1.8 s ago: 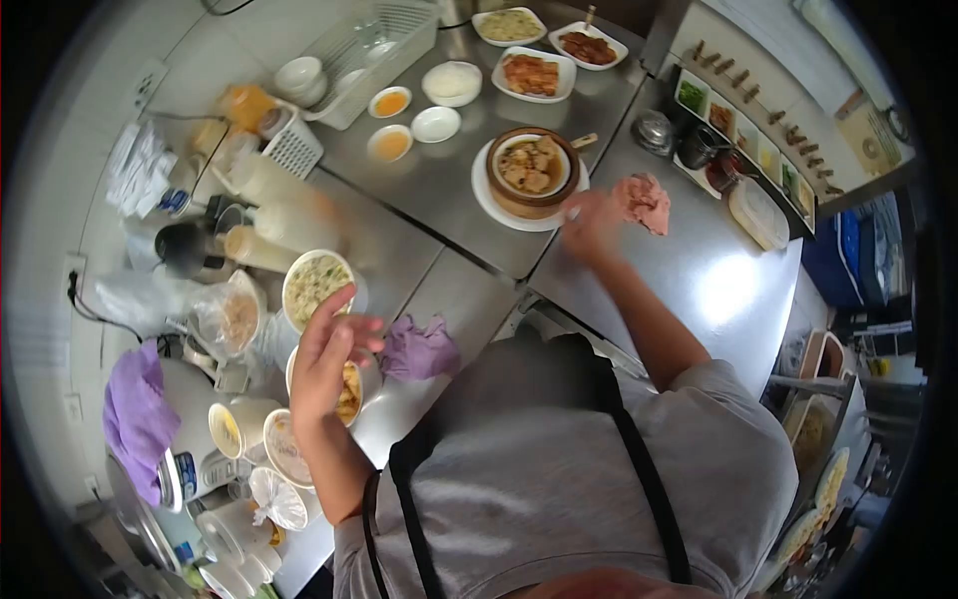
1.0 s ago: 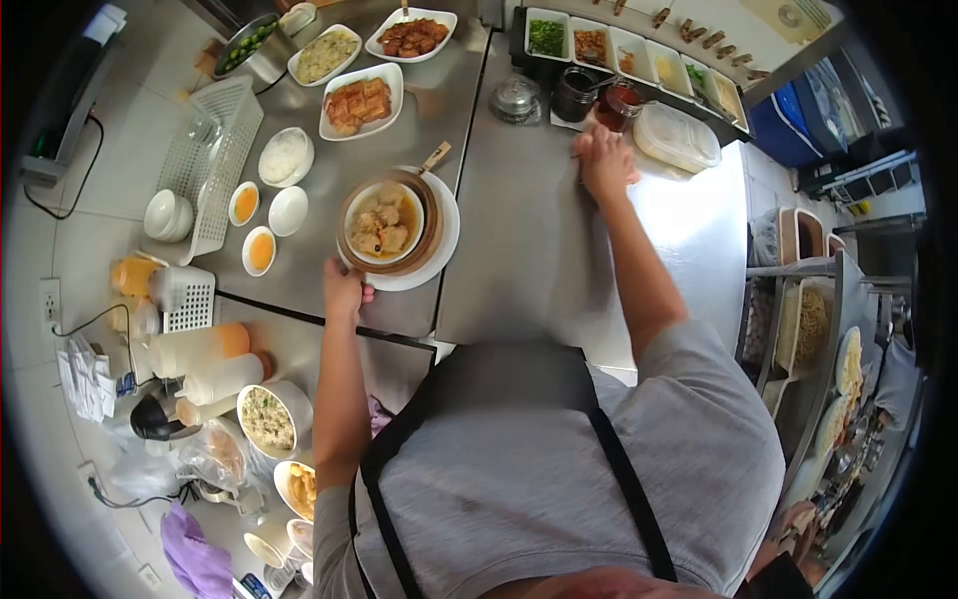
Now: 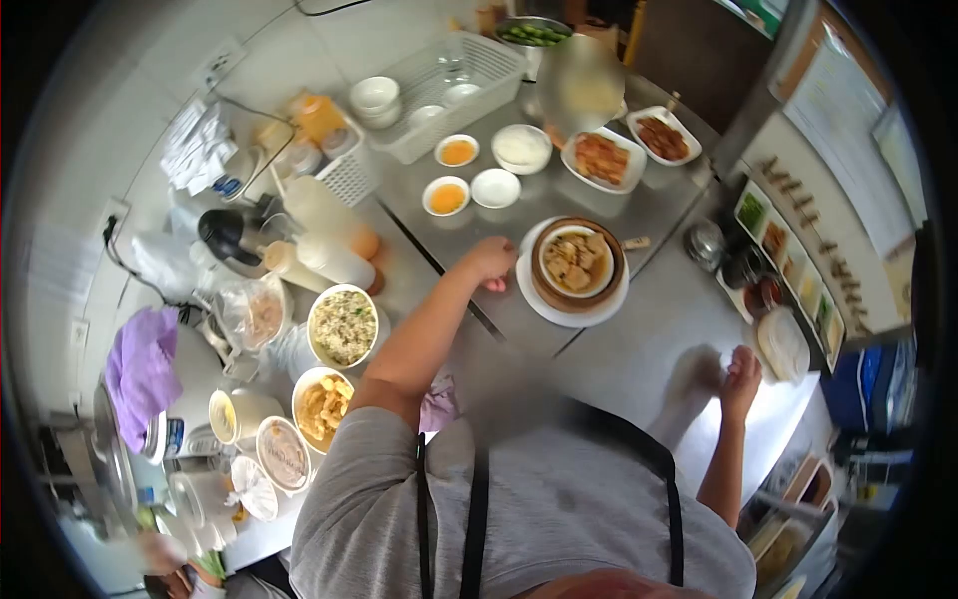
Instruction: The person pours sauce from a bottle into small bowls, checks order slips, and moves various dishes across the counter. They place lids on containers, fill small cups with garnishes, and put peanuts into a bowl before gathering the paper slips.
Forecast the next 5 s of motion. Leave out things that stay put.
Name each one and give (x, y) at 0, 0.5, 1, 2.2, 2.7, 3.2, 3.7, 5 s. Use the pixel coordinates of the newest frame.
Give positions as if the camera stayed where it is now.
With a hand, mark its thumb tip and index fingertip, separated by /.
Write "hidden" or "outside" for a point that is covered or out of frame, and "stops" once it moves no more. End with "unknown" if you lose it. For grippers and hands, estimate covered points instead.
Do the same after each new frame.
pink cloth: (738, 367) (704, 310) (700, 309) (716, 315) stops
large squeeze bottle of brown sauce: hidden hidden hidden (548, 106) (538, 113) (550, 117) (568, 135) (472, 112)
small white sauce bowl: (425, 117) (425, 117) (425, 117) (425, 117) (433, 118) (429, 106) (466, 235) (429, 203)
left hand: (516, 259)/(512, 256) (425, 107)/(414, 100) (312, 77)/(297, 81) (451, 99)/(445, 93) (424, 128)/(421, 123) (418, 99)/(415, 100) (464, 258)/(464, 259) (421, 225)/(404, 220)
right hand: (740, 367)/(742, 349) (689, 314)/(710, 290) (691, 312)/(708, 287) (560, 98)/(547, 95) (524, 132)/(530, 115) (538, 128)/(544, 116) (571, 127)/(575, 124) (456, 130)/(462, 111)

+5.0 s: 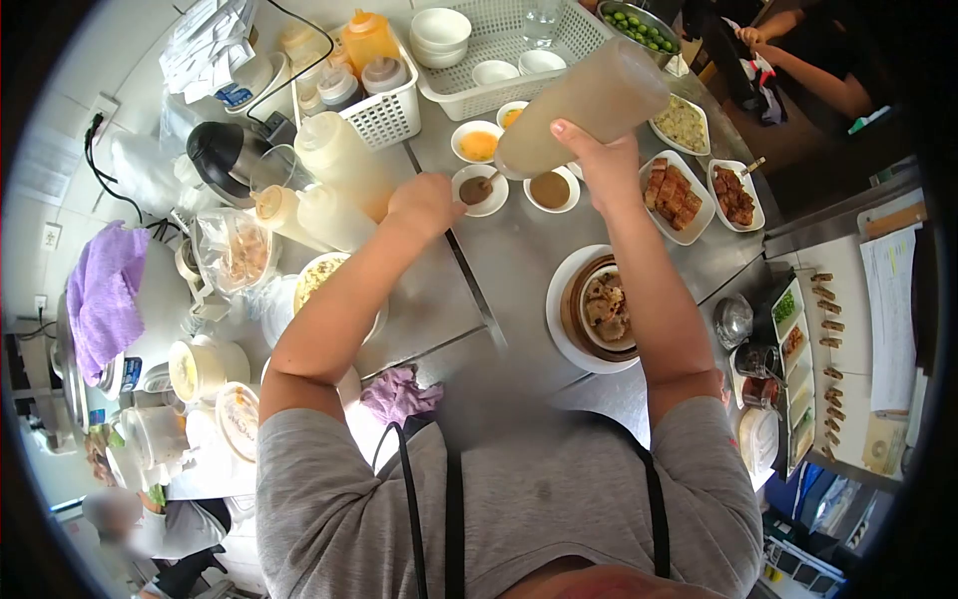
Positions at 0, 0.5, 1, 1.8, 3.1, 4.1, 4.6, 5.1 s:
large squeeze bottle of brown sauce: (584, 109) (592, 116) (581, 65) (347, 12) hidden hidden hidden hidden
left hand: (461, 213)/(441, 197) (456, 197)/(434, 190) (481, 22)/(468, 21) outside unknown
right hand: (557, 125)/(569, 101) (576, 123)/(588, 105) (605, 97)/(564, 88) (736, 301)/(735, 269) (707, 324)/(709, 297) (692, 319)/(695, 289) (725, 298)/(721, 287) (692, 240)/(690, 231)

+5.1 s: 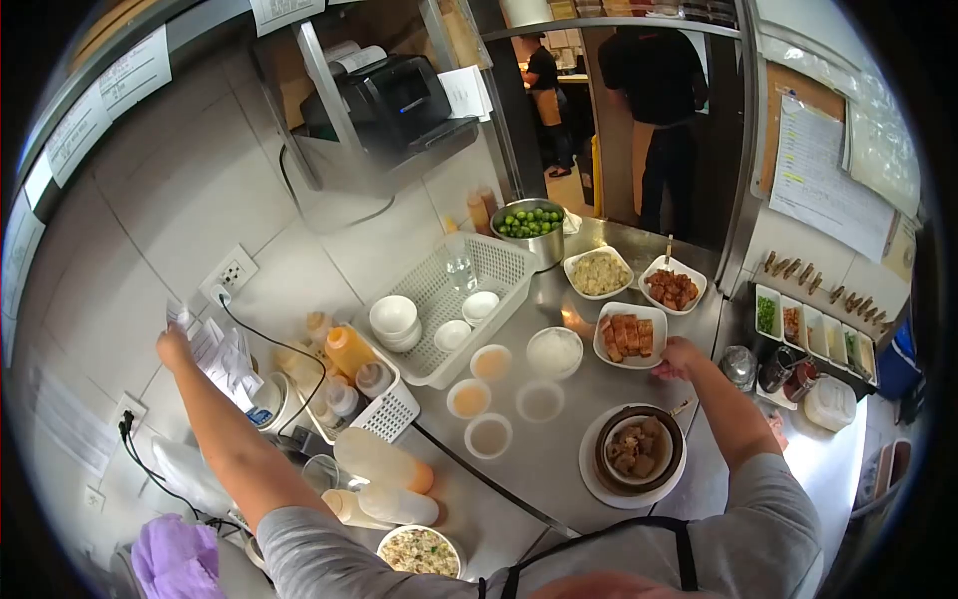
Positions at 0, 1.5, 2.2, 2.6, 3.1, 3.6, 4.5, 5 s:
paper order slip: (135, 72) (203, 26) (83, 128) (134, 87) (128, 82) stops
left hand: (169, 320)/(175, 333) (223, 34)/(219, 40) (95, 124)/(93, 131) (144, 80)/(141, 94) (310, 66)/(318, 85) (336, 61)/(334, 75) outside unknown
right hand: (661, 353)/(656, 347) (745, 385)/(739, 368) (721, 396)/(715, 378) (734, 408)/(729, 390) (733, 405)/(725, 383) (771, 382)/(761, 356) outside unknown

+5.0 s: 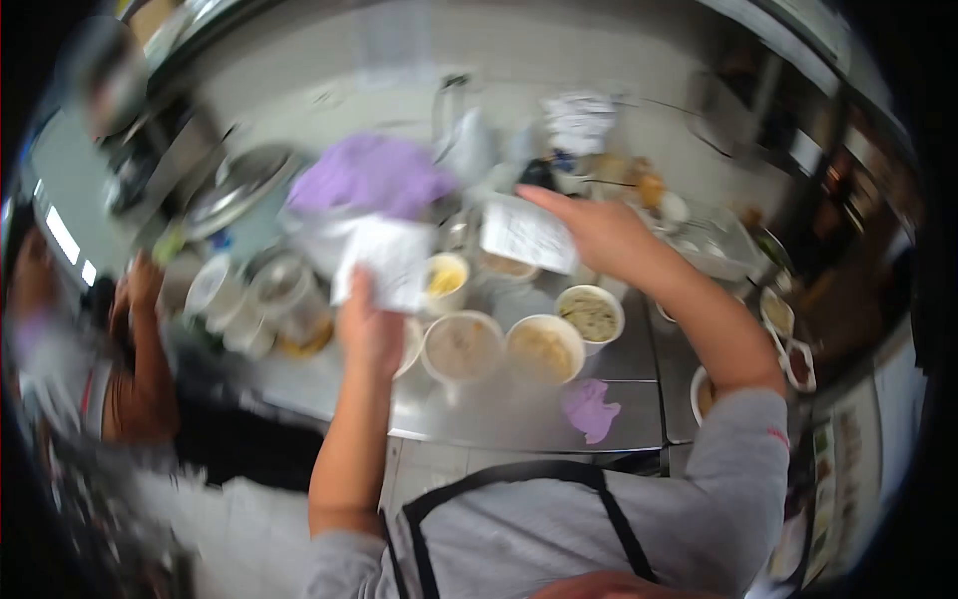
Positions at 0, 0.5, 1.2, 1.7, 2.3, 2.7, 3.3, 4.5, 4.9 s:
paper order slip: (528, 234) outside hidden hidden hidden hidden hidden hidden hidden
paper order slip: (385, 262) (360, 301) (206, 509) outside hidden hidden hidden hidden hidden
left hand: (358, 266)/(378, 242) (341, 302)/(348, 284) (235, 507)/(210, 487) outside/(162, 591) unknown
right hand: (574, 226)/(530, 193) (685, 3)/outside (245, 464)/(206, 429) (155, 598)/(157, 593) unknown

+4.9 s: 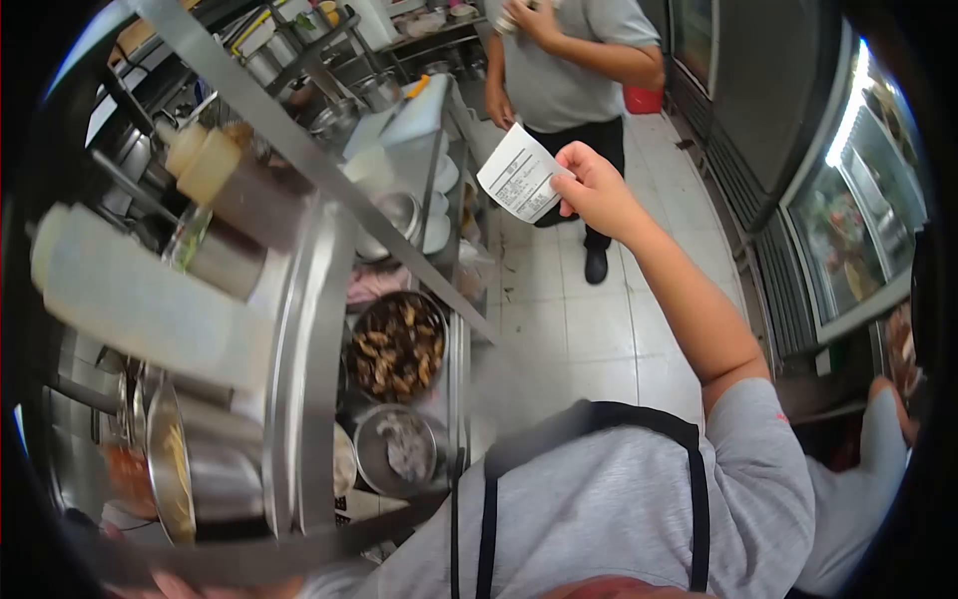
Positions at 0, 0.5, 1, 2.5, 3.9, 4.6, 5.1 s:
paper order slip: (522, 174) (283, 6) hidden hidden hidden hidden hidden
right hand: (554, 182)/(556, 175) (294, 4)/outside (172, 56)/(170, 44) (535, 586)/(534, 580) unknown

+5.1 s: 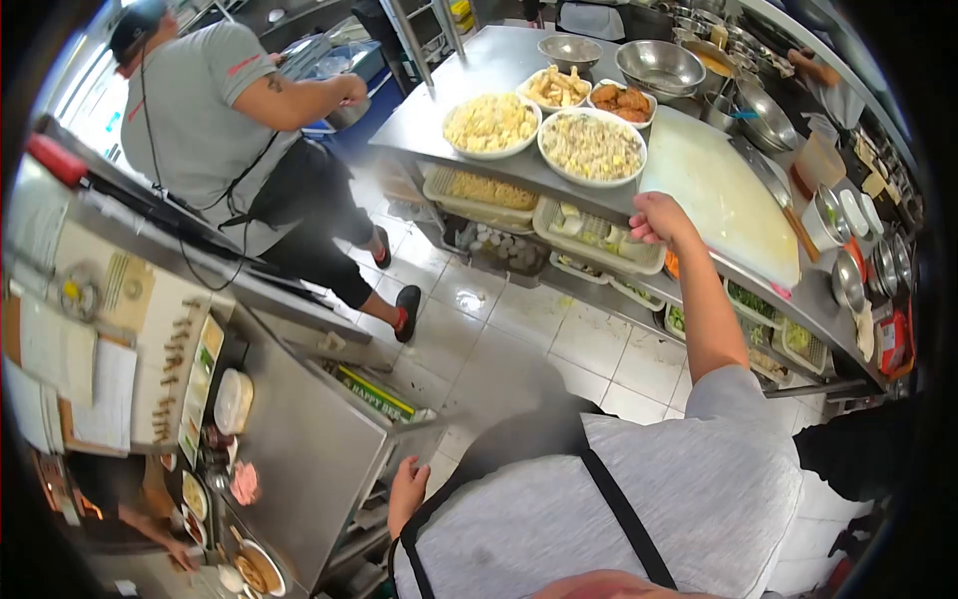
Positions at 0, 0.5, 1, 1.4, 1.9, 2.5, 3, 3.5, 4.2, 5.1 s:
square white dish of fried chicken: (621, 103) (621, 103) (621, 101) (627, 101) (589, 106) (295, 467) (273, 549) (279, 529) (284, 524) (283, 518)
large white bowl of fried rice: (591, 147) (591, 147) (589, 145) (585, 145) (563, 143) (544, 174) (544, 174) (544, 174) (544, 174) hidden
left hand: (426, 467)/(416, 456) (501, 153)/(507, 167) (564, 170)/(562, 167) (562, 170)/(562, 168) (532, 153)/(539, 163) (285, 499)/(285, 486) (282, 571)/(281, 562) (279, 549)/(281, 538) (260, 528)/(269, 528) (263, 530)/(274, 529)
right hand: (638, 202)/(633, 205) (637, 168)/(639, 178) (641, 121)/(635, 123) (651, 122)/(646, 120) (626, 114)/(622, 98) (281, 425)/(280, 424) (248, 474)/(247, 470) (255, 521)/(254, 519) (257, 503)/(260, 497) (243, 481)/(251, 508)

